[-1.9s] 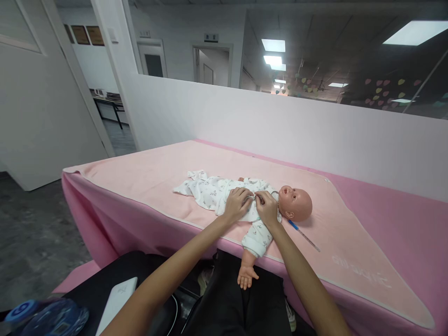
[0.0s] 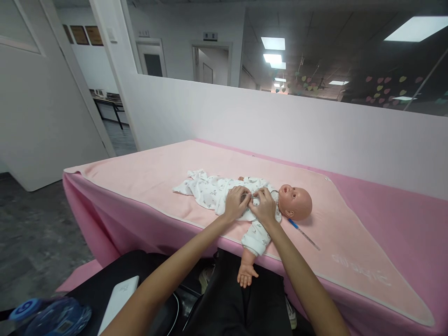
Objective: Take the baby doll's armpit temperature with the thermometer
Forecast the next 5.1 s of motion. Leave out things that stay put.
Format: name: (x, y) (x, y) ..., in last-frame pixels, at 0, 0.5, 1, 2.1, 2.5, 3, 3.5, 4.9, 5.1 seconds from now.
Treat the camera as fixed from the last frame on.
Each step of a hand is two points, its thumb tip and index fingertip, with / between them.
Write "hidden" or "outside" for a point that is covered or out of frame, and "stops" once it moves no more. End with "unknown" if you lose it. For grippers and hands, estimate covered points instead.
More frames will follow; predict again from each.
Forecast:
left hand: (250, 193)/(250, 197) (249, 194)/(249, 196) (236, 199)/(239, 198) (237, 192)/(239, 192) (238, 195)/(239, 194) (237, 197)/(235, 200) (226, 192)/(226, 195) (239, 200)/(240, 198) (239, 199)/(240, 198)
right hand: (253, 198)/(253, 198) (254, 197)/(254, 197) (256, 196)/(255, 194) (243, 194)/(241, 195) stops

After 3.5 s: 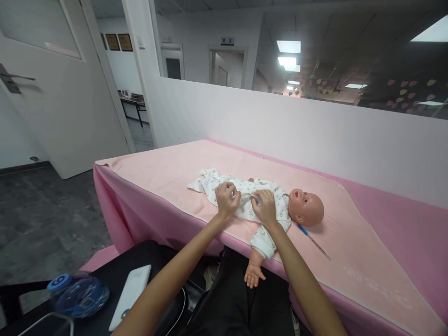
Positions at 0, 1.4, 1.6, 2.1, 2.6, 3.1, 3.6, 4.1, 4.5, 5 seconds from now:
left hand: (237, 191)/(236, 195) (249, 200)/(250, 199) (249, 200)/(250, 198) (248, 198)/(249, 198) (249, 197)/(250, 194) (245, 197)/(249, 195) (249, 198)/(252, 196) (242, 189)/(241, 188) (252, 197)/(253, 198) (246, 196)/(249, 196)
right hand: (254, 197)/(252, 198) (255, 197)/(252, 198) (254, 198)/(252, 198) (254, 197)/(252, 198) (254, 196)/(253, 198) (255, 195)/(254, 198) (255, 195)/(254, 199) (258, 195)/(256, 200) (258, 195)/(257, 197) (276, 199)/(273, 203)

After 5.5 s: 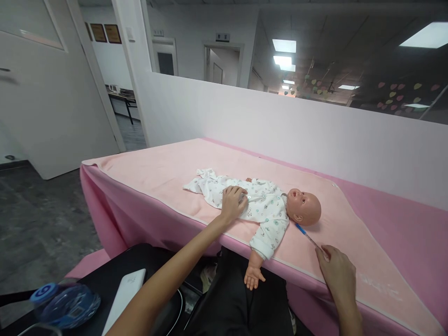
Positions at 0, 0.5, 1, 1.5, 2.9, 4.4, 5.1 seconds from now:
thermometer with blue cap: (311, 241) (317, 235) (311, 234) (327, 209) (322, 230) (324, 221) (385, 213)
right hand: (320, 249)/(320, 249) (324, 234)/(323, 238) (307, 227)/(306, 235) (323, 203)/(308, 206) (308, 220)/(310, 234) (324, 209)/(302, 219) (354, 201)/(333, 208)

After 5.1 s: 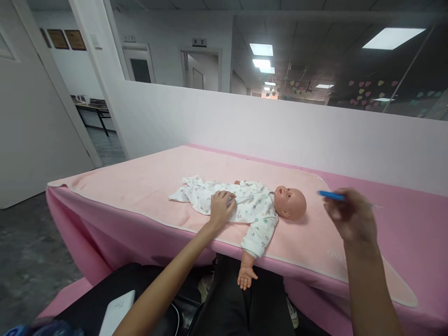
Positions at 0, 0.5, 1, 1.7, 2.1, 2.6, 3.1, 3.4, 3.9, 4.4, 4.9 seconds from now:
thermometer with blue cap: (349, 200) (348, 222) (293, 231) (293, 235) stops
left hand: (233, 200)/(235, 200) (231, 199)/(234, 198) (235, 199)/(240, 198) (264, 199)/(266, 198) (261, 196)/(264, 194) stops
right hand: (326, 193)/(310, 201) (338, 204)/(308, 221) (288, 228)/(284, 224) (287, 229)/(286, 213) (261, 196)/(255, 187) (266, 196)/(266, 187) (266, 196)/(266, 188) (264, 196)/(264, 187) stops

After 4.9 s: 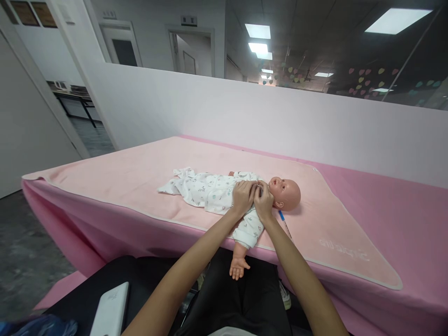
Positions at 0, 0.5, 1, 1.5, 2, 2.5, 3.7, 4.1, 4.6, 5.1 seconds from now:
left hand: (255, 186)/(257, 185) (238, 182)/(243, 182) (242, 188)/(244, 190) (242, 185)/(244, 185) (240, 187)/(243, 187) (245, 189)/(245, 187) stops
right hand: (260, 187)/(257, 181) (263, 188)/(258, 182) (262, 189)/(257, 182) (254, 190)/(250, 189) stops

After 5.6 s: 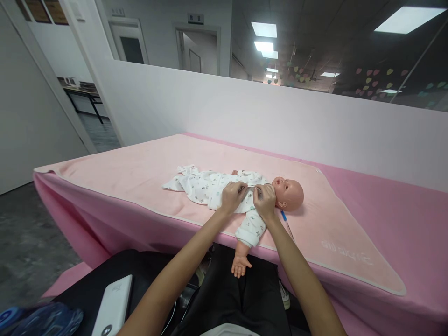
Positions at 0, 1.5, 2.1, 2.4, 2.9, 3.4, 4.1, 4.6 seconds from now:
left hand: (248, 186)/(246, 188) (248, 188)/(248, 186) (248, 187)/(249, 185) (247, 186)/(249, 184) (245, 185)/(248, 178) (238, 184)/(239, 188) (233, 186)/(233, 188) (234, 190)/(235, 188)

